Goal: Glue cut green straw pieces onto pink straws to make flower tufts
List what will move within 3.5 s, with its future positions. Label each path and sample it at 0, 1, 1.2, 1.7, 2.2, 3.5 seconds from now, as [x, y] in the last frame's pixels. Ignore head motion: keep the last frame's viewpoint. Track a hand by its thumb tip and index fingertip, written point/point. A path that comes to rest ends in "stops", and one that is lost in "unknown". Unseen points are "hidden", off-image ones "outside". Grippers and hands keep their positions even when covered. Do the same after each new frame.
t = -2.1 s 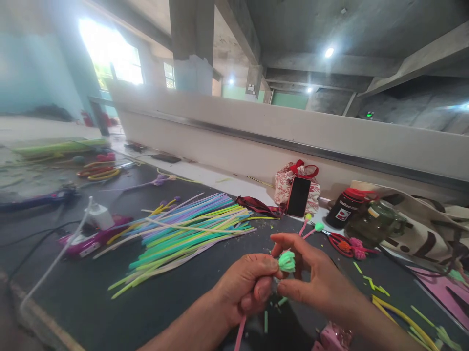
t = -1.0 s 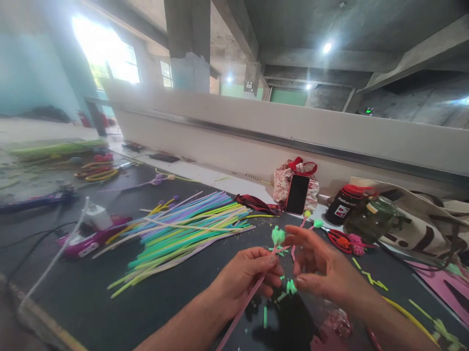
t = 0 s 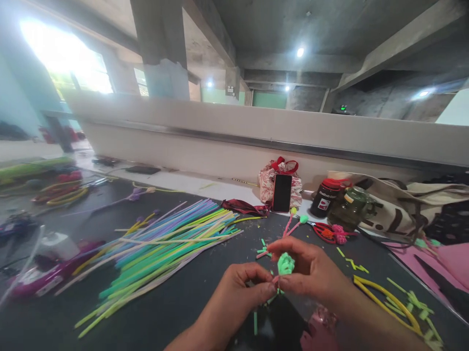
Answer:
pink straw with green flower tuft: [285, 266] [282, 274] [282, 275] [281, 275] [277, 270] [281, 277]
left hand: [279, 287]/[275, 294] [277, 293]/[276, 294] [277, 291]/[276, 293] [275, 278]/[270, 291] [272, 275]/[266, 283] [278, 284]/[277, 292]
right hand: [278, 287]/[268, 254] [275, 290]/[271, 280] [275, 296]/[271, 278] [275, 289]/[270, 280] [270, 277]/[265, 275] [281, 291]/[268, 273]

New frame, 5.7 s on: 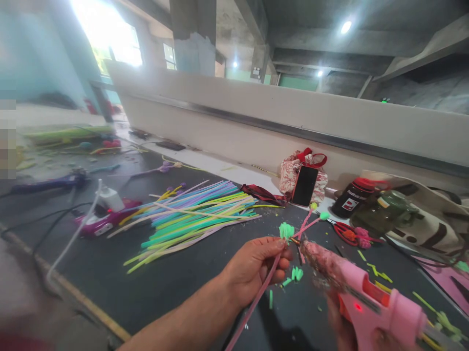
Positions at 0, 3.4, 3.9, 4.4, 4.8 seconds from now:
pink hot glue gun: [370, 302] [332, 327] stops
left hand: [286, 245]/[290, 249] [282, 240]/[284, 242] [280, 241]/[284, 247] [282, 247]/[281, 242] [283, 241]/[279, 242]

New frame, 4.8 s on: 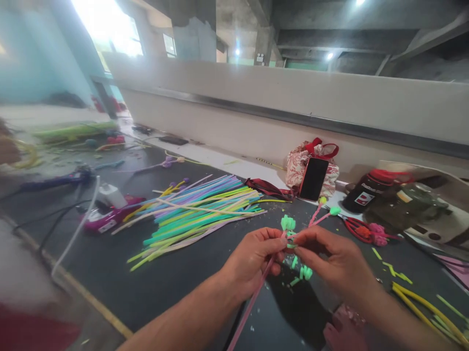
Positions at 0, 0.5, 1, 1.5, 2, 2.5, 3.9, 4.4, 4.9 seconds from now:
pink straw with green flower tuft: [287, 227] [281, 223] [280, 224] [287, 232] [290, 237] [291, 238] [294, 238] [307, 248] [306, 252]
left hand: [292, 241]/[287, 242] [291, 245]/[283, 241] [294, 248]/[286, 240] [293, 242]/[290, 253] [295, 247]/[292, 260] [291, 245]/[291, 263] [290, 242]/[292, 260] [299, 249]/[292, 272] [298, 250]/[291, 272]
right hand: [297, 250]/[294, 249] [295, 249]/[292, 254] [294, 248]/[293, 252] [307, 242]/[307, 249] [301, 241]/[300, 248] [303, 240]/[303, 249] [314, 235]/[307, 234] [298, 259]/[297, 216] [303, 261]/[296, 217]

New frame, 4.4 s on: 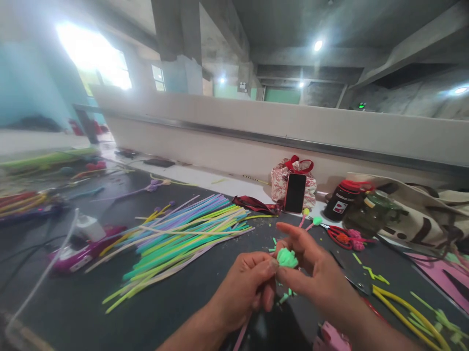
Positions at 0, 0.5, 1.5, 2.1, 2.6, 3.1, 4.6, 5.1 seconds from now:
pink straw with green flower tuft: [286, 259] [285, 263] [295, 267] [295, 269] [292, 266] [284, 258] [265, 235] [270, 240]
left hand: [279, 262]/[275, 286] [278, 263]/[275, 286] [281, 279]/[284, 292] [281, 282]/[288, 295] [280, 276]/[285, 291] [279, 260]/[279, 280] [268, 249]/[264, 254] [273, 252]/[266, 255]
right hand: [278, 272]/[276, 230] [284, 273]/[275, 231] [283, 270]/[279, 235] [283, 272]/[278, 236] [282, 275]/[275, 239] [287, 274]/[278, 238] [328, 315]/[319, 311] unknown

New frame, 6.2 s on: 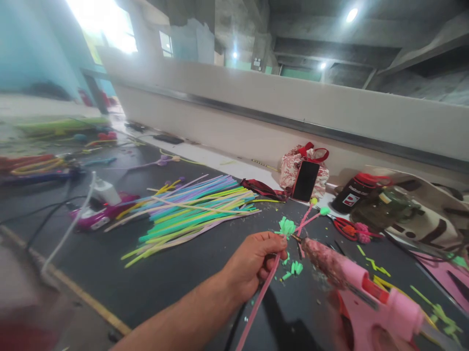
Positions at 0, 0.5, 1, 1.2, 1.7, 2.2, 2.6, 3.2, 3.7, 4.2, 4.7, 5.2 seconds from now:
pink straw with green flower tuft: [286, 230] [286, 230] [286, 231] [286, 230] [280, 222] [282, 224] [279, 220] [282, 224] [283, 225] [286, 230] [288, 236] [289, 237]
pink hot glue gun: [368, 297] [358, 291] [359, 291] [356, 294] [342, 308] [333, 318] stops
small cut green straw piece: hidden hidden hidden hidden hidden hidden [296, 268] [299, 254] [316, 244] [302, 247] [294, 242] [293, 242]
left hand: [289, 244]/[282, 251] [289, 245]/[282, 254] [291, 244]/[283, 253] [290, 244]/[282, 252] [283, 236]/[278, 246] [284, 237]/[280, 248] [280, 233]/[276, 243] [283, 235]/[278, 248] [285, 239]/[280, 246] [290, 240]/[284, 253] [293, 245]/[286, 254] [294, 247]/[286, 254]
right hand: [301, 252]/[292, 246] [301, 266]/[294, 251] [301, 262]/[294, 249] [296, 262]/[292, 250] unknown

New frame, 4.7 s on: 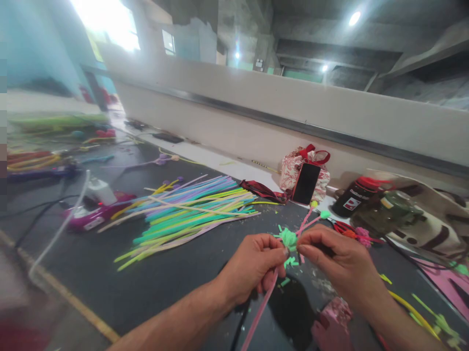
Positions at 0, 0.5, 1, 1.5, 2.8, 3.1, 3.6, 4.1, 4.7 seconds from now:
pink straw with green flower tuft: [288, 241] [289, 242] [287, 243] [288, 241] [295, 250] [294, 249] [302, 252] [306, 260] [303, 272]
left hand: [293, 251]/[286, 260] [294, 253]/[285, 260] [289, 255]/[284, 263] [287, 250]/[285, 262] [287, 260]/[292, 272] [287, 257]/[291, 267] [301, 262]/[291, 274] [295, 268]/[296, 280] [299, 286]/[293, 290]
right hand: [300, 247]/[298, 252] [298, 249]/[297, 256] [297, 250]/[292, 254] [299, 252]/[296, 252] [303, 255]/[303, 266] [303, 256]/[300, 262] [315, 284]/[300, 240] [320, 257]/[308, 240] [320, 275]/[304, 269]

